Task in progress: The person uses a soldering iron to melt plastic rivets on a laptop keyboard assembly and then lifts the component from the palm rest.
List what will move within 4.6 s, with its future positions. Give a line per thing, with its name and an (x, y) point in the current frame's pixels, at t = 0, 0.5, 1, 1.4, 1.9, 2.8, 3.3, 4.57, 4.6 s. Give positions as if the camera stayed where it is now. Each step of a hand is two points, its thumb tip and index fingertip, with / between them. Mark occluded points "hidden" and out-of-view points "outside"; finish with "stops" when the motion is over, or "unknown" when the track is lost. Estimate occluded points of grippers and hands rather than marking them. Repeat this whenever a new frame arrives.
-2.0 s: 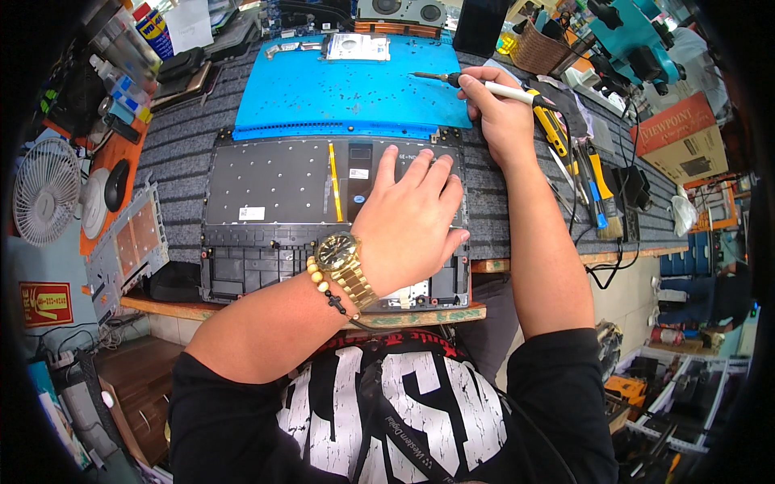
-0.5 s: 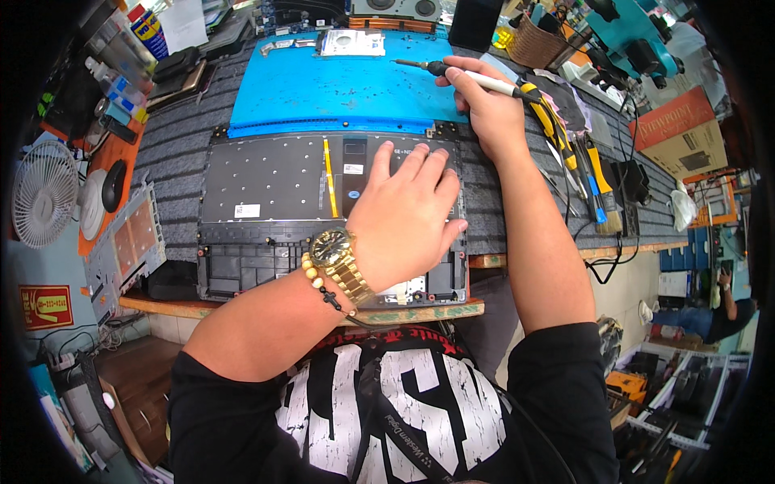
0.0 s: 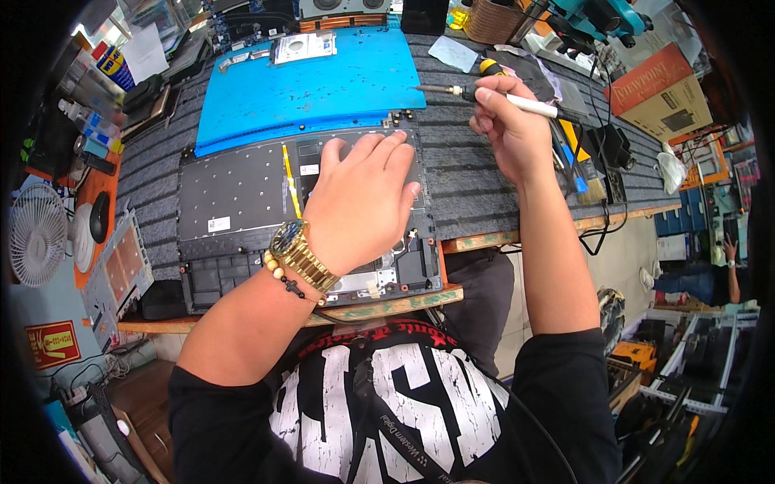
white-handled soldering iron: (494, 98) (495, 130) (490, 131) (489, 131) (490, 133) (490, 133) (491, 133) (511, 119) (512, 118)
right hand: (478, 92)/(476, 85) (478, 125)/(481, 122) (473, 128)/(475, 123) (471, 129)/(473, 123) (472, 129)/(475, 123) (471, 129)/(473, 124) (473, 129)/(475, 123) (498, 109)/(498, 103) (498, 108)/(499, 102)

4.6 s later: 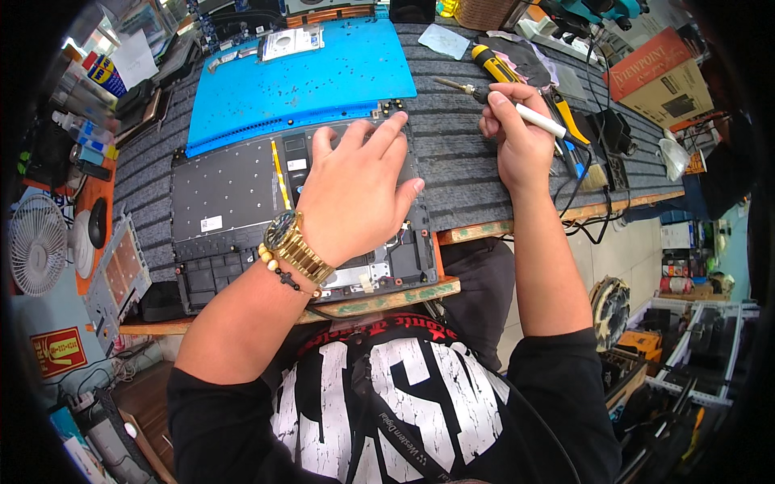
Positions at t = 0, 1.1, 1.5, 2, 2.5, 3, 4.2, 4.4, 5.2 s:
white-handled soldering iron: (506, 104) (481, 33) (440, 39) (438, 47) (463, 93) (456, 97) (466, 86) (497, 75) (479, 81)
left hand: (410, 181)/(399, 138) (428, 205)/(395, 139) (424, 202)/(394, 139) (420, 205)/(396, 140) (423, 203)/(396, 139) (424, 203)/(396, 138) (427, 198)/(395, 141) (430, 206)/(394, 143) (416, 209)/(382, 146)
right hand: (491, 94)/(492, 88) (465, 22)/(461, 20) (423, 29)/(421, 31) (418, 38)/(417, 41) (444, 85)/(448, 89) (434, 90)/(440, 94) (450, 77)/(452, 83) (489, 62)/(485, 64) (464, 69)/(463, 74)

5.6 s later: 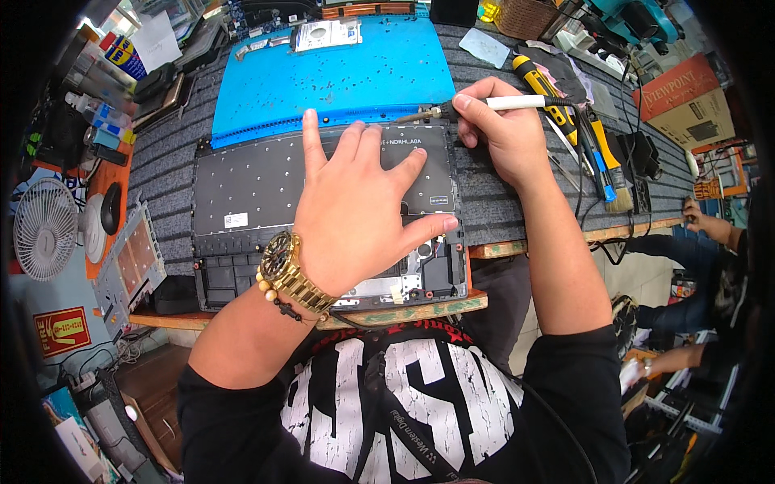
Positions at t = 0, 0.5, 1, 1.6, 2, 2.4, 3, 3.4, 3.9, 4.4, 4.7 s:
white-handled soldering iron: (477, 105) (472, 106) (489, 99) (508, 91) (514, 90) (518, 86) (510, 85) (505, 86) (542, 85) (517, 51) (491, 75)
black keyboard ribbon cable: (333, 172) (333, 172) (333, 172) (333, 172) (333, 172) (333, 172) (333, 172) (333, 172) (333, 172) (345, 177) (346, 191)
left hand: (446, 222)/(415, 152) (446, 225)/(414, 153) (447, 225)/(415, 153) (448, 226)/(417, 155) (446, 233)/(416, 154) (444, 223)/(412, 148) (199, 187)/(187, 170) (199, 185)/(189, 179) (234, 169)/(223, 147) (356, 153)/(345, 137) (368, 197)/(363, 150)

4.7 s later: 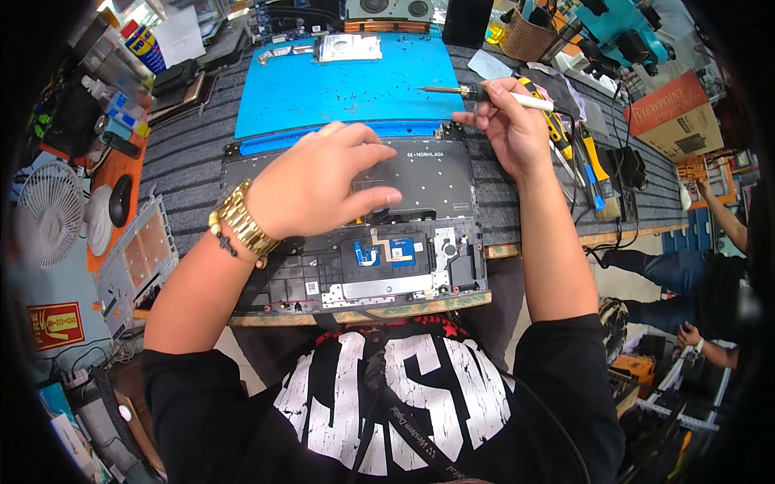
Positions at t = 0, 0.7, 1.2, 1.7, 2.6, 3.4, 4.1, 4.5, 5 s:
white-handled soldering iron: (498, 96) (473, 131) (469, 131) (469, 130) (502, 115) (446, 119) (444, 122) (444, 122) (486, 102)
black keyboard ribbon cable: (379, 195) (389, 236) stops
right hand: (493, 84)/(483, 87) (458, 122)/(461, 127) (452, 122)/(457, 127) (451, 123)/(456, 127) (493, 101)/(490, 108) (428, 110)/(433, 117) (425, 115)/(432, 123) (426, 114)/(431, 122) (478, 86)/(473, 95)

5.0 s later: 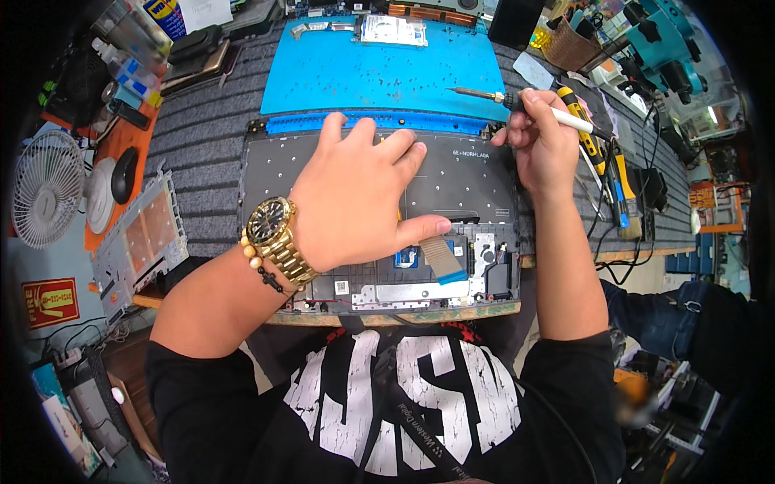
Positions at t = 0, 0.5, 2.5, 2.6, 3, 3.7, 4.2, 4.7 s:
white-handled soldering iron: (535, 108) (560, 108) hidden (470, 109) (509, 93) (468, 75) (452, 97) (448, 99)
left hand: (439, 224)/(410, 149) (425, 214)/(406, 150) (423, 221)/(392, 151) (423, 221)/(392, 152) (423, 220)/(392, 151) (408, 213)/(369, 145) (401, 219)/(356, 147) (402, 219)/(355, 146)
right hand: (530, 91)/(521, 99) (556, 94)/(546, 91) unknown

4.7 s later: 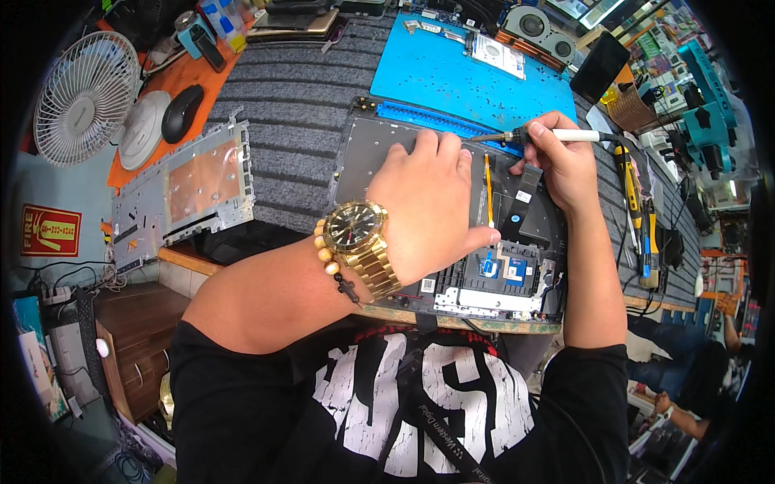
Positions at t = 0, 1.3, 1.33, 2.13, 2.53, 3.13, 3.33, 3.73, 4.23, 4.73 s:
white-handled soldering iron: (539, 134) (575, 124) (575, 123) (522, 113) (515, 117) (516, 117) (522, 115) (535, 112) (560, 97) (497, 97)
left hand: (484, 232)/(454, 154) (475, 249)/(445, 168) (471, 252)/(443, 170) (446, 244)/(432, 160) (442, 241)/(433, 158) (442, 240)/(435, 159) (442, 241)/(435, 160) (442, 243)/(433, 163) (432, 247)/(426, 155) (423, 252)/(416, 152)
right hand: (530, 121)/(529, 130) (571, 110)/(563, 116) (573, 110)/(564, 116) (511, 102)/(512, 111) (504, 109)/(504, 114) (504, 108)/(505, 115) unknown

